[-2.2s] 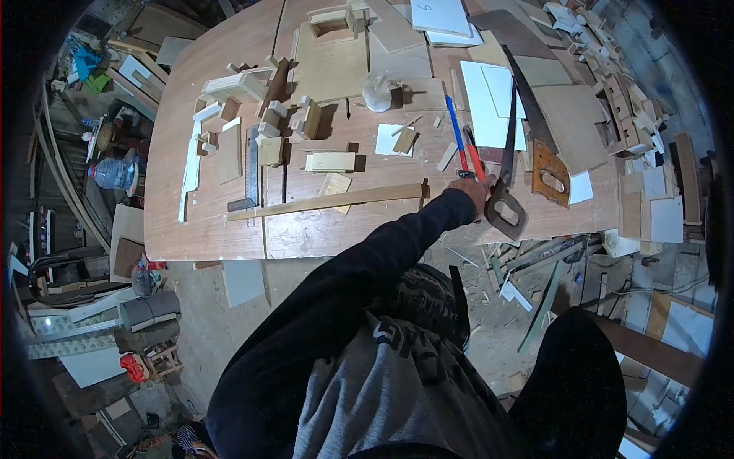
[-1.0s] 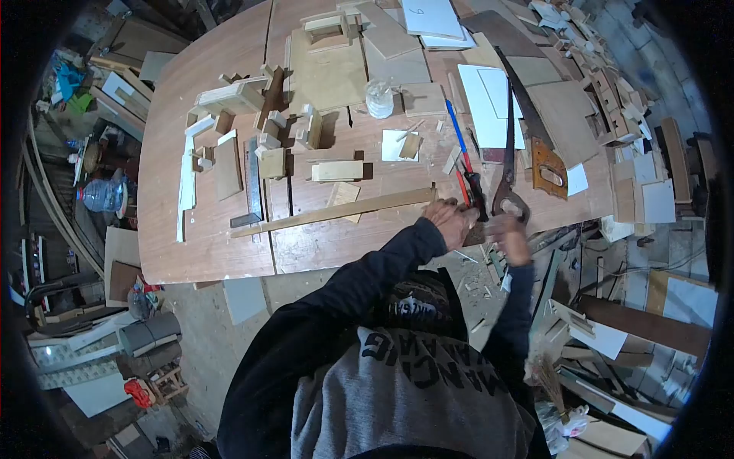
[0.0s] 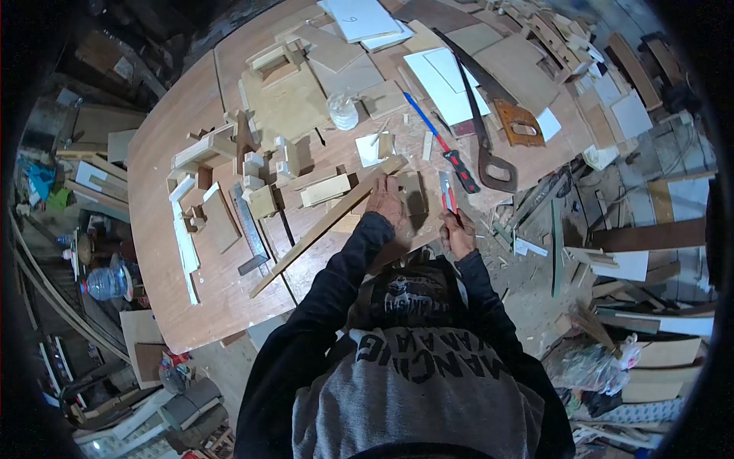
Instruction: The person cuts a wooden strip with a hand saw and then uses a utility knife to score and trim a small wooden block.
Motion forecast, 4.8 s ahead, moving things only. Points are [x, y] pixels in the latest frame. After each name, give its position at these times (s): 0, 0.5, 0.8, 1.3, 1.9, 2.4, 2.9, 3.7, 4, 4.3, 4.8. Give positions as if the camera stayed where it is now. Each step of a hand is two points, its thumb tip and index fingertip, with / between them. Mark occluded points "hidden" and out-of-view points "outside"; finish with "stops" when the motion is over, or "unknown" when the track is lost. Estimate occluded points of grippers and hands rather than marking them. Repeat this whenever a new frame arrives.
red utility knife: [450, 197] [435, 214] [425, 215] [426, 215] [420, 206] [424, 212] stops
left hand: [404, 206]/[398, 183] [403, 207]/[402, 191] [399, 205]/[401, 192] [402, 205]/[401, 197] stops
right hand: [446, 212]/[443, 215] [432, 225]/[436, 225] [425, 225]/[428, 224] [422, 228]/[428, 221] [417, 219]/[423, 218] [424, 224]/[430, 225] [417, 224]/[419, 222] [418, 233]/[419, 231] [417, 230]/[421, 230] [419, 228]/[422, 230] [415, 238]/[423, 231]

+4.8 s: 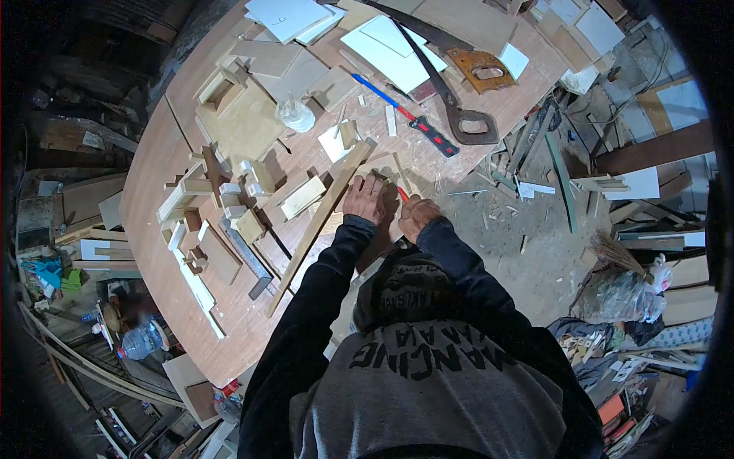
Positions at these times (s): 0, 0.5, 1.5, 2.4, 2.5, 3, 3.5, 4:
red utility knife: [403, 194] [414, 189] [411, 194] [419, 187] [422, 186] [409, 189] [409, 194] [412, 197]
left hand: [378, 196]/[379, 182] [378, 189]/[375, 175] [380, 190]/[379, 178] [382, 185]/[370, 163] [384, 187]/[371, 164] [385, 192]/[374, 172] [383, 195]/[382, 179] [383, 193]/[382, 179]
right hand: [403, 219]/[410, 209] [410, 198]/[411, 212] [414, 207]/[414, 205] [415, 198]/[418, 194] [415, 197]/[415, 193] [410, 200]/[412, 193] [408, 201]/[415, 199] [412, 209]/[418, 205]

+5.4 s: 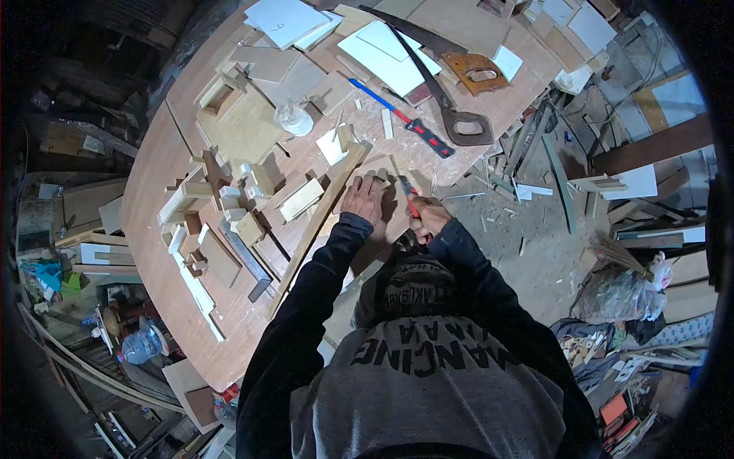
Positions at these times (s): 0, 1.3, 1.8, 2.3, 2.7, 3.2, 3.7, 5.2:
red utility knife: [411, 197] [403, 178] [405, 175] [409, 173] [412, 169] [418, 169] [432, 172] [412, 188]
short wooden block: [382, 181] [371, 190] [371, 190] [371, 190] [371, 190] [371, 190] [368, 194] [381, 178]
left hand: [378, 196]/[378, 183] [400, 202]/[404, 192] [403, 203]/[403, 194] [414, 204]/[410, 198] [400, 190]/[412, 190] [432, 208]/[418, 186] [400, 202]/[390, 189] [375, 199]/[376, 183]
right hand: [405, 203]/[403, 216] [405, 193]/[416, 190] [404, 193]/[420, 194] [414, 198]/[421, 192] [416, 194]/[419, 184] [412, 186]/[423, 186] [426, 187]/[425, 184] [407, 199]/[412, 202]

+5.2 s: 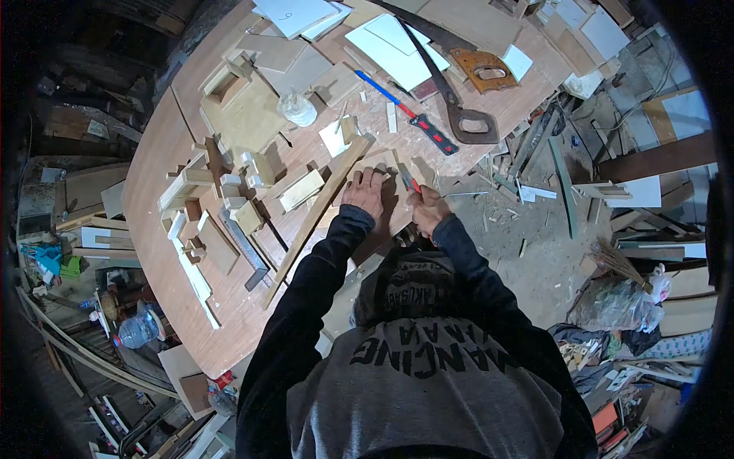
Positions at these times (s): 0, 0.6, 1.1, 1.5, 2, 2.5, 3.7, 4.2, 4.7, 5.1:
red utility knife: [413, 184] [402, 188] [409, 194] [402, 189] [404, 189] [403, 194] [400, 194] [419, 184] [431, 176] [430, 177]
short wooden block: [383, 172] [381, 172] [381, 173] [381, 172] [382, 170] [383, 173] [382, 172] [384, 175] [386, 186] [385, 188]
left hand: [376, 193]/[378, 177] [375, 194]/[377, 177] [377, 194]/[378, 177] [375, 196]/[378, 178] [379, 191]/[380, 174] [377, 194]/[379, 179] [379, 192]/[381, 172] [380, 193]/[381, 170] [367, 204]/[351, 172] [321, 187]/[295, 156]
right hand: [408, 194]/[413, 198] [403, 200]/[412, 191] [406, 214]/[410, 212] [402, 199]/[412, 197] [405, 204]/[411, 202] [399, 206]/[401, 204] [396, 210]/[404, 206] [405, 191]/[404, 199] [412, 180]/[413, 187] [413, 180]/[412, 186]

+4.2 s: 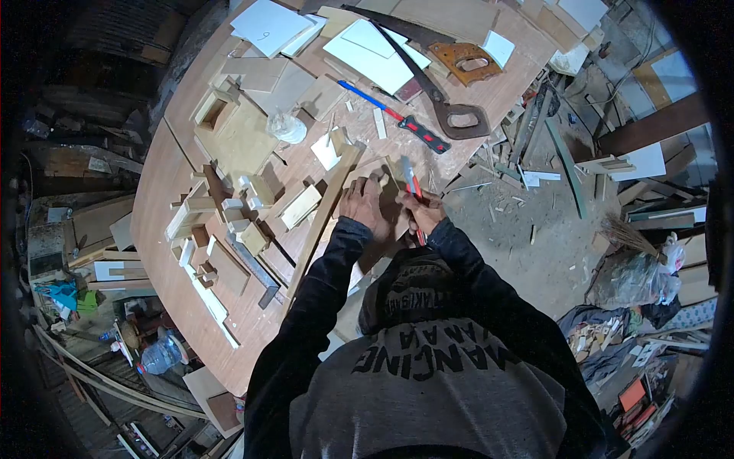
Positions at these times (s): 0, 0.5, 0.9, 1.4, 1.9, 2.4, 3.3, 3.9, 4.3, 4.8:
red utility knife: [413, 187] [423, 178] [424, 178] [421, 184] [407, 197] [403, 198] [404, 200] [404, 194] [487, 172] [480, 162]
short wooden block: [380, 181] [382, 193] [382, 195] [384, 187] [378, 181] [377, 179] [379, 178] [379, 175] [325, 189] [296, 210]
left hand: [377, 200]/[374, 178] [361, 215]/[342, 185] [309, 207]/[280, 180] [385, 206]/[387, 193] [379, 198]/[379, 185] [382, 195]/[377, 183] [380, 198]/[380, 183] [376, 205]/[378, 180] [324, 197]/[317, 179] [329, 186]/[318, 169]
right hand: [400, 197]/[401, 204] [405, 185]/[407, 192] [407, 184]/[407, 190] [419, 192]/[418, 197] [407, 209]/[411, 207] [407, 219]/[407, 208] [406, 220]/[405, 207] [406, 217]/[407, 209] [482, 175]/[481, 190] unknown

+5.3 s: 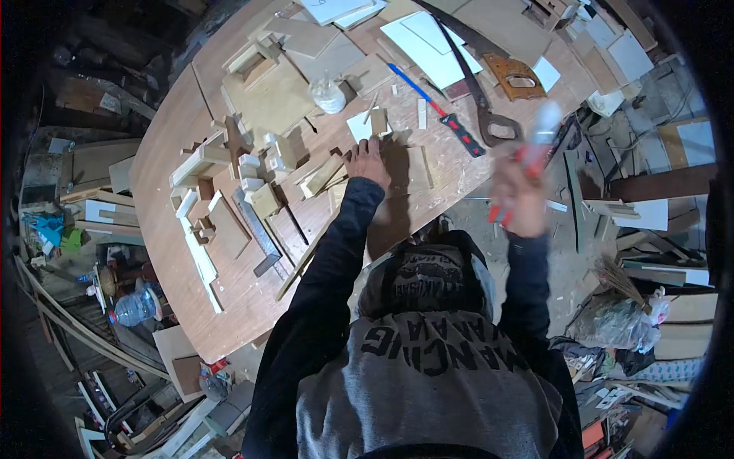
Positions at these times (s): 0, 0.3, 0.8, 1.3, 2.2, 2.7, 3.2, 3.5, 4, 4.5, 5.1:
red utility knife: [528, 161] [450, 185] [428, 179] [431, 185] [434, 187] [427, 182] [433, 188] stops
long wooden strip: [323, 233] [332, 235] [335, 235] [343, 232] [339, 233] stops
left hand: [378, 166]/[375, 143] [392, 187]/[395, 166] [395, 194]/[398, 175] [410, 185]/[405, 172] [414, 193]/[410, 173] [409, 194]/[409, 176] stops
right hand: [508, 162]/[503, 156] [445, 191]/[445, 188] [421, 189]/[422, 173] [431, 201]/[434, 188] [434, 203]/[436, 191] [429, 199]/[434, 190] [434, 206]/[438, 199] [433, 207]/[437, 198] [426, 195]/[429, 189] [432, 199]/[434, 194] [428, 202]/[433, 195]

